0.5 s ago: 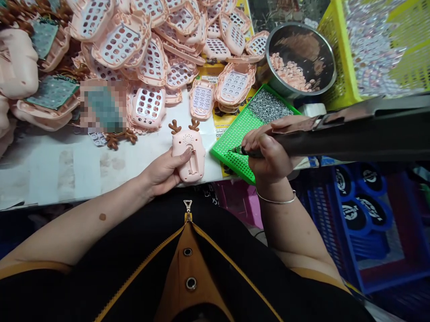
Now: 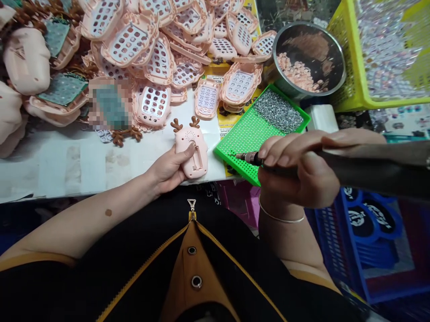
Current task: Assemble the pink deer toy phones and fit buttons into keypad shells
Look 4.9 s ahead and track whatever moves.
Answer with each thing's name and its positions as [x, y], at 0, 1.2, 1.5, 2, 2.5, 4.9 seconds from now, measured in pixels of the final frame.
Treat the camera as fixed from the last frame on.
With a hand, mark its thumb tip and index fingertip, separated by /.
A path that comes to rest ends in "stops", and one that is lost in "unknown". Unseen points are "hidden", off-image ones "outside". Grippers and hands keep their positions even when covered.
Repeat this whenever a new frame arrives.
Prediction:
electric screwdriver: [349, 165] [307, 191] [315, 192] [345, 152] [343, 145] [413, 249]
pink deer toy phone: [191, 152] [192, 152] [192, 152] [191, 152] [191, 151] [162, 181]
left hand: [197, 144]/[197, 138] [200, 145]/[199, 140] [199, 145]/[197, 139] [198, 144]/[197, 138] [198, 144]/[197, 139] [142, 191]/[178, 156]
right hand: [297, 156]/[282, 171] [216, 186]/[232, 186] [248, 192]/[266, 186] [271, 146]/[271, 152] [259, 139]/[256, 140] unknown

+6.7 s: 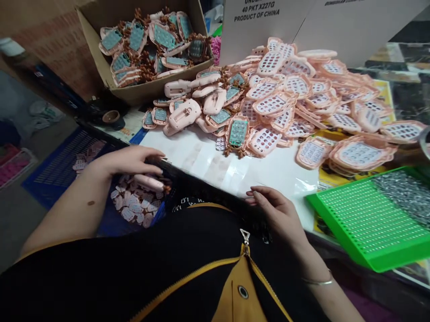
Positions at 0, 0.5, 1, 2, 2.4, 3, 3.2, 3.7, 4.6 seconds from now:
pink antlered back shell with circuit board: [183, 116] [185, 109] [180, 109] [249, 162] [247, 161] [259, 168] [266, 181] [268, 173] [272, 172]
pink keypad front shell: [313, 152] [313, 152] [313, 152] [317, 144] [298, 158] [285, 173] [287, 188] [290, 184] [278, 178]
left hand: [166, 170]/[169, 159] [191, 123]/[182, 93] [180, 114]/[176, 114] [249, 140]/[264, 158] [246, 144]/[260, 156] [260, 142]/[277, 158] [271, 153]/[289, 169] [274, 153]/[282, 162] [298, 176]/[283, 161]
right hand: [253, 192]/[249, 190] [243, 194]/[239, 195] [248, 191]/[240, 194] [321, 153]/[319, 154] [292, 172]/[288, 176] [295, 191]/[281, 177] [302, 190]/[258, 177] [299, 192]/[273, 173] [264, 186]/[268, 166]

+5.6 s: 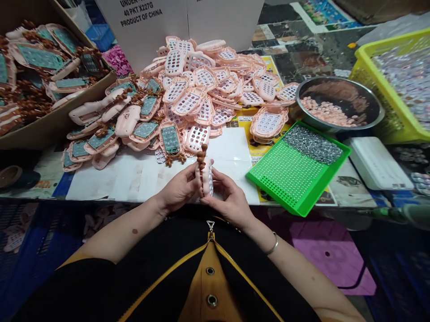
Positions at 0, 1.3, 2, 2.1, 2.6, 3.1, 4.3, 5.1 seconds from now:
electric screwdriver: [411, 214] [411, 214] [411, 214] [411, 214] [411, 214] [411, 214] [411, 214] [378, 150]
pink antlered back shell with circuit board: [202, 177] [201, 178] [213, 180] [213, 177] [217, 171] [205, 173] [213, 176] [234, 185]
pink keypad front shell: [210, 180] [202, 183] [213, 185] [213, 182] [217, 175] [205, 177] hidden hidden
left hand: [202, 178]/[214, 165] [210, 178]/[210, 169] [219, 183]/[217, 171] [220, 184]/[219, 167] [217, 185]/[216, 164] [215, 185]/[210, 161] [216, 163]/[221, 159] [244, 177]/[242, 174]
right hand: [201, 201]/[206, 170] [207, 190]/[203, 176] [211, 188]/[214, 172] [215, 184]/[219, 167] [224, 175]/[222, 161] [210, 179]/[207, 165] [271, 191]/[294, 172] [310, 155]/[318, 137]

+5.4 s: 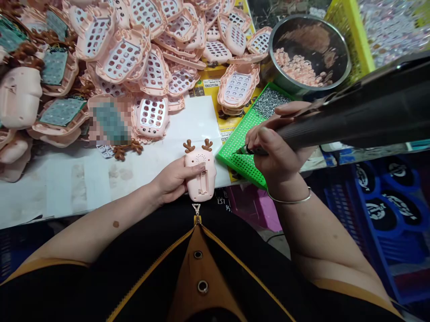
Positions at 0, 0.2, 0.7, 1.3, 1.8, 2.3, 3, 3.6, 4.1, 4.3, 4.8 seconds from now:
electric screwdriver: [343, 121] [336, 121] [342, 143] hidden [305, 164] [327, 150] [353, 134] hidden hidden hidden hidden
pink antlered back shell with circuit board: [200, 174] [199, 174] [199, 175] [200, 176] [200, 179] [200, 179] [201, 178] [202, 181] [200, 183] stops
left hand: [209, 166]/[209, 161] [209, 165]/[208, 162] [208, 171]/[209, 163] [210, 173]/[210, 165] [212, 173]/[213, 165] [212, 176]/[210, 166] [212, 171]/[210, 162] [216, 184]/[213, 169] [213, 185]/[211, 172] [212, 186]/[209, 176] [212, 185]/[210, 177]
right hand: [259, 133]/[269, 114] [256, 135]/[264, 118] [275, 143]/[281, 116] [248, 162]/[250, 125] [223, 169]/[239, 160] unknown

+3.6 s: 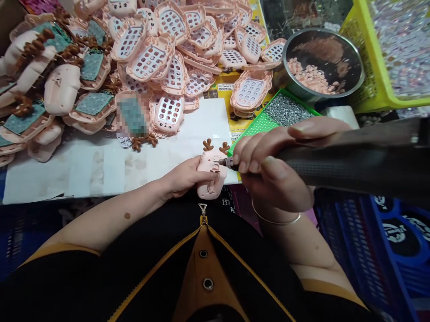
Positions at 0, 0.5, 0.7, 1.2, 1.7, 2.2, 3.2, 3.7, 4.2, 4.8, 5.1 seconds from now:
electric screwdriver: [337, 137] [312, 149] [305, 146] [313, 137] [314, 132] [389, 138] [369, 143] [343, 162] [319, 179] [381, 137] [376, 139]
pink antlered back shell with circuit board: [212, 174] [210, 175] [209, 175] [209, 175] [208, 178] [202, 164] [203, 155] [204, 155] [205, 155] [207, 150] [207, 149]
left hand: [225, 175]/[222, 164] [222, 176]/[220, 167] [222, 176]/[218, 169] [221, 176]/[219, 170] [221, 179]/[218, 175] [210, 155]/[212, 150] [200, 138]/[206, 139] [204, 139]/[207, 138] [207, 139]/[209, 138] [207, 133]/[206, 133] [207, 132]/[208, 133]

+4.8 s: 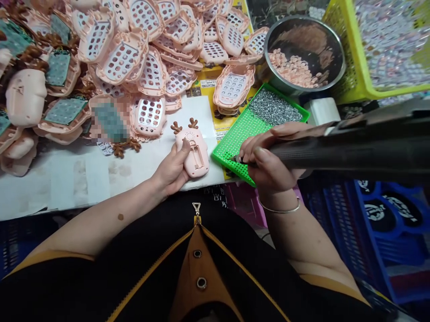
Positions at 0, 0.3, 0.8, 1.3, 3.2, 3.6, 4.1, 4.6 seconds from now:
electric screwdriver: [339, 148] [337, 153] [337, 157] [318, 184] hidden hidden hidden hidden
pink antlered back shell with circuit board: [192, 153] [192, 152] [192, 151] [194, 152] [160, 202] [129, 200] [9, 244] hidden
left hand: [189, 136]/[191, 136] [190, 136]/[193, 135] [189, 135]/[193, 133] [193, 135]/[193, 134] [129, 251]/[161, 190] [107, 231]/[135, 195] [9, 250]/[37, 218] [87, 238]/[88, 219]
right hand: [258, 154]/[274, 138] [249, 156]/[266, 138] [244, 154]/[260, 138] [229, 191]/[233, 182] [170, 222]/[170, 195] [136, 221]/[143, 203] [120, 180]/[130, 168] [93, 145]/[112, 105]

